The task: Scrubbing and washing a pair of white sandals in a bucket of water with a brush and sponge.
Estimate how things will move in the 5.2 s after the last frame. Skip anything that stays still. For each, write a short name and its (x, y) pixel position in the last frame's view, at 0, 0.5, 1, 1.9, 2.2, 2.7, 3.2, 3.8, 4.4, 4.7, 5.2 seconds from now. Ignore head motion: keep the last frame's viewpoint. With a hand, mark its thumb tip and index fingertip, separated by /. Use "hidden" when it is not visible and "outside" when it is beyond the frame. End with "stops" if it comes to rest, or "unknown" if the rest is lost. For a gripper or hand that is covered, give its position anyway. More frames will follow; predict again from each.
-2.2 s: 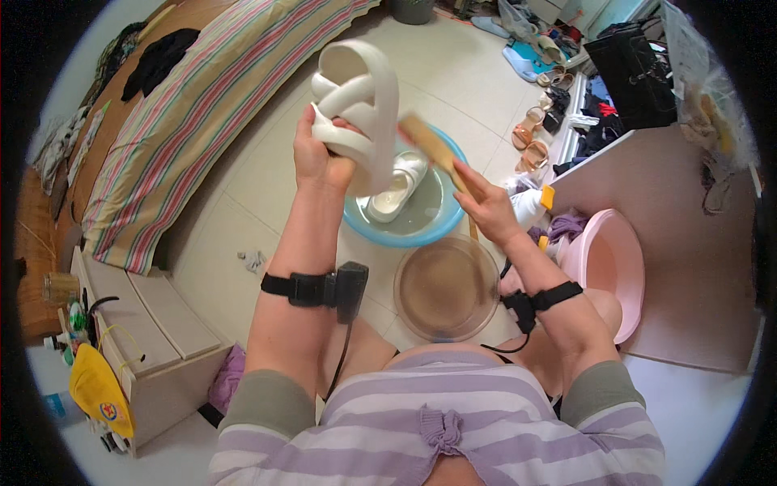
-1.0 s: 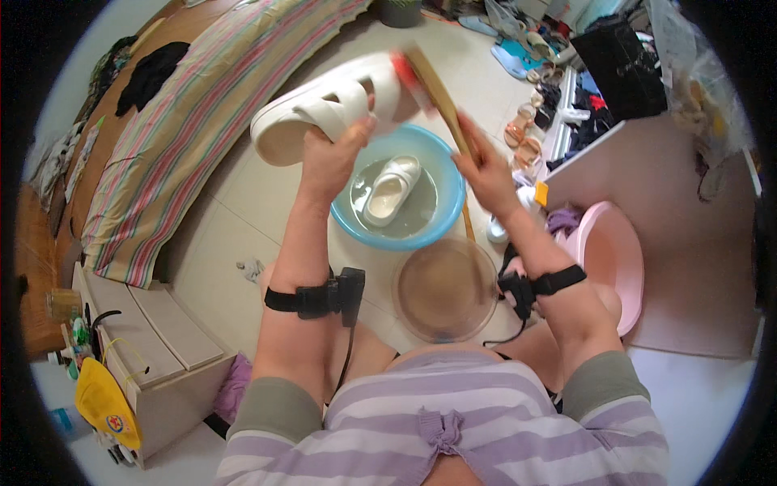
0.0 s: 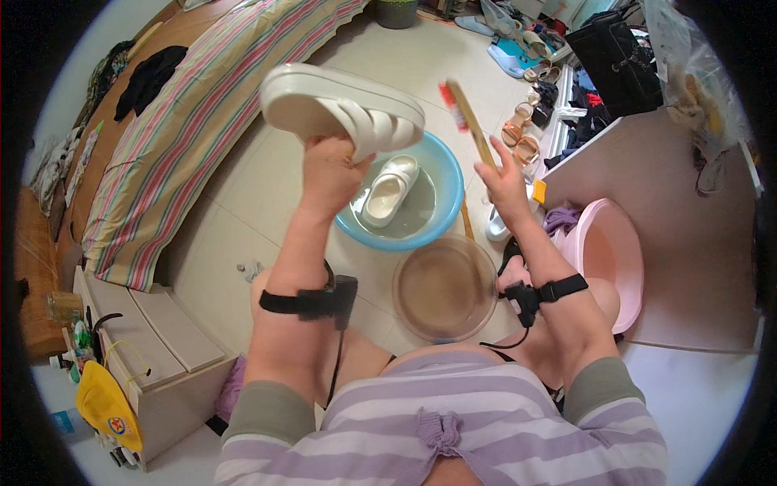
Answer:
white cross-strap sandal: (341, 107) (400, 137) (401, 159) (372, 140) (364, 135) (367, 138) (372, 125) (360, 134) (379, 151) (359, 137) (380, 147)
wooden brush with red bristles: (471, 124) (491, 131) (479, 103) (432, 105) (456, 146) (458, 96) (424, 80) (453, 153) (441, 96) (451, 118) (455, 91)
left hand: (378, 156)/(374, 145) (421, 168)/(418, 148) (382, 128)/(409, 141) (388, 160)/(377, 158) (381, 155)/(370, 155) (383, 154)/(371, 155) (378, 158)/(366, 159) (376, 158)/(362, 159) (391, 162)/(377, 162) (382, 152)/(368, 152) (390, 155)/(377, 149)
right hand: (475, 164)/(478, 141) (465, 146)/(470, 147) (447, 147)/(455, 134) (443, 157)/(449, 121) (464, 177)/(468, 145) (460, 147)/(468, 114) (438, 144)/(444, 108) (459, 184)/(465, 150) (448, 159)/(458, 120) (457, 168)/(466, 136) (453, 156)/(461, 121)

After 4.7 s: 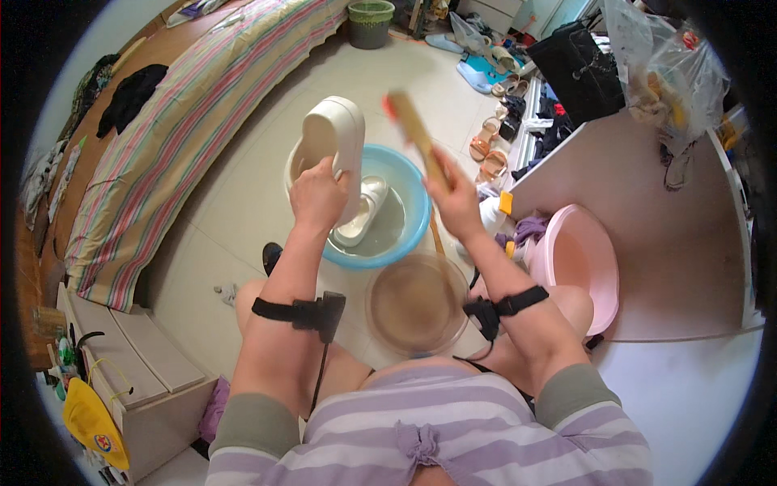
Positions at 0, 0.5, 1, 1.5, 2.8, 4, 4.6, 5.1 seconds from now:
white cross-strap sandal: (330, 156) (350, 166) (331, 144) (319, 139) (392, 169) (328, 136) (325, 140) (311, 142)
wooden brush with red bristles: (418, 135) (421, 109) (398, 123) (422, 181) (450, 108) (433, 158) (413, 107) (397, 160)
left hand: (352, 170)/(339, 170) (360, 173)/(348, 167) (350, 172)/(343, 170) (343, 164)/(331, 162) (377, 182)/(332, 156) (302, 168)/(291, 122) (296, 168)/(288, 122) (292, 164)/(296, 118)
right hand: (424, 183)/(432, 152) (420, 172)/(427, 137) (422, 178)/(427, 140) (429, 205)/(434, 171) (430, 162)/(439, 137) (434, 190)/(440, 155) (418, 160)/(427, 126) (418, 193)/(422, 164)

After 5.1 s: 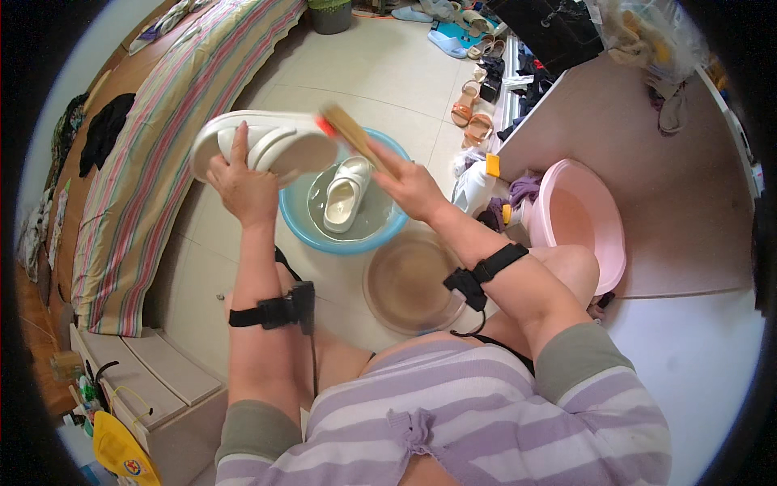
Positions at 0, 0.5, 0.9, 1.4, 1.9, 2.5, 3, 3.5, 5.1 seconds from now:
white cross-strap sandal: (267, 143) (266, 144) (272, 144) (286, 152) (306, 156) (232, 146) (271, 152) (292, 164) (353, 174)
wooden brush with red bristles: (359, 141) (390, 171) (387, 170) (400, 132) (373, 101) (348, 171) (391, 133) (322, 132) (377, 123)
left hand: (254, 169)/(247, 123) (246, 175)/(240, 127) (251, 175)/(237, 130) (257, 175)/(238, 148) (275, 177)/(263, 163) (224, 172)/(217, 166) (263, 180)/(251, 134) (284, 178)/(243, 136) (333, 180)/(350, 136)
right hand: (387, 172)/(387, 141) (394, 187)/(395, 158) (393, 187)/(395, 158) (401, 163)/(404, 133) (382, 145)/(384, 114) (355, 184)/(350, 153) (396, 161)/(396, 130) (354, 176)/(345, 138) (370, 152)/(377, 145)

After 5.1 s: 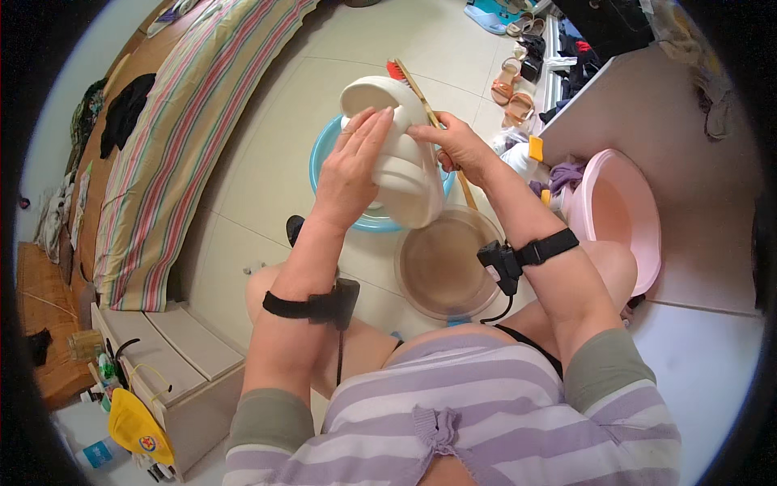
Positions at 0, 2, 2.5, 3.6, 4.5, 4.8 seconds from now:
white cross-strap sandal: (393, 151) (346, 150) (365, 166) (426, 173) (413, 159) (422, 154)
wooden brush with red bristles: (420, 98) (494, 188) (484, 163) (485, 131) (473, 172) (474, 180)
left hand: (371, 157)/(391, 111) (353, 123)/(359, 117) (407, 169)/(398, 160) (385, 223)/(399, 216) (399, 189)/(392, 178) (423, 194)/(405, 179)
right hand: (412, 129)/(418, 121) (501, 210)/(503, 210) (486, 181)/(495, 190) (485, 129)/(470, 143) (459, 181)/(474, 170) (409, 167)/(436, 154)

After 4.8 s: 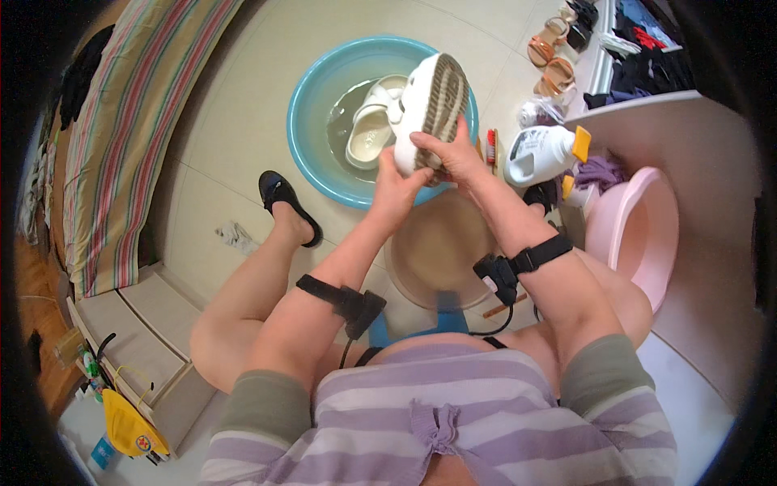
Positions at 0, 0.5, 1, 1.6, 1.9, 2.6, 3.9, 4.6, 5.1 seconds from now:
white cross-strap sandal: (431, 117) (437, 122) (420, 123) (408, 119) (397, 114) (395, 120) (394, 109) (415, 73) (458, 90)
white cross-strap sandal: (375, 122) (380, 124) (330, 92) (314, 106) (317, 104) (319, 116) (313, 126) (343, 125) (368, 107)
left hand: (427, 171)/(405, 145) (374, 151)/(355, 154) (315, 136)/(285, 136) (301, 150)/(266, 142) (305, 150)/(271, 141) (302, 155)/(269, 151) (299, 160)/(269, 160) (332, 153)/(303, 146) (340, 147)/(338, 120)
right hand: (413, 137)/(449, 115) (439, 152)/(470, 120) (406, 147)/(445, 116) (407, 153)/(420, 109) (399, 157)/(405, 116) (398, 155)/(409, 115) (399, 151)/(409, 110) (421, 132)/(444, 80) (449, 138)/(482, 100)

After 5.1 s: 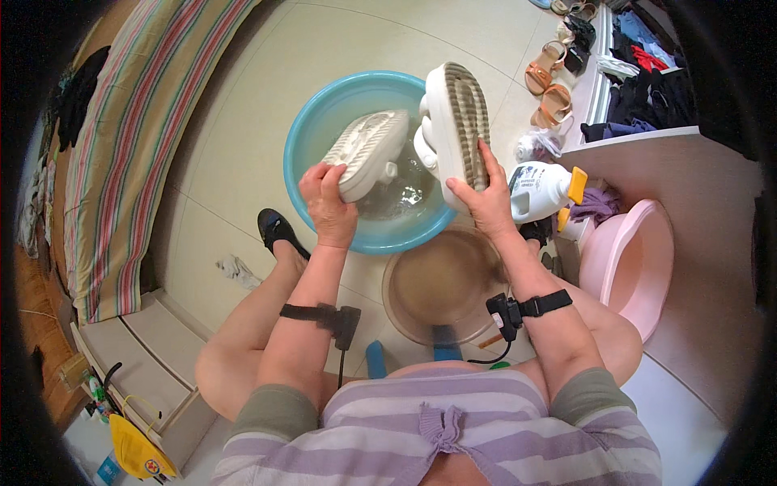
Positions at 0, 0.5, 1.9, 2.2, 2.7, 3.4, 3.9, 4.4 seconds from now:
white cross-strap sandal: (456, 134) (454, 141) (438, 144) (443, 152) (413, 156) (387, 163) (392, 163) (411, 175)
white cross-strap sandal: (367, 153) (371, 170) (368, 180) (368, 180) (368, 180) (368, 180) hidden hidden
yellow sponge: (577, 185) (577, 185) (577, 185) (577, 185) (577, 185) (567, 171) (589, 147) (579, 112)
left hand: (339, 191)/(338, 167) (351, 203)/(358, 182) (313, 156)/(319, 150) (367, 170)/(392, 161) (383, 166)/(389, 159) (381, 170)/(380, 155) (386, 170)/(389, 149) (367, 178)/(402, 142)
right hand: (447, 185)/(480, 142) (451, 182)/(479, 147) (489, 159)/(449, 147) (510, 165)/(447, 151) (498, 162)/(414, 152) (556, 167)/(588, 170) (571, 148)/(574, 144) (537, 73)/(504, 62)

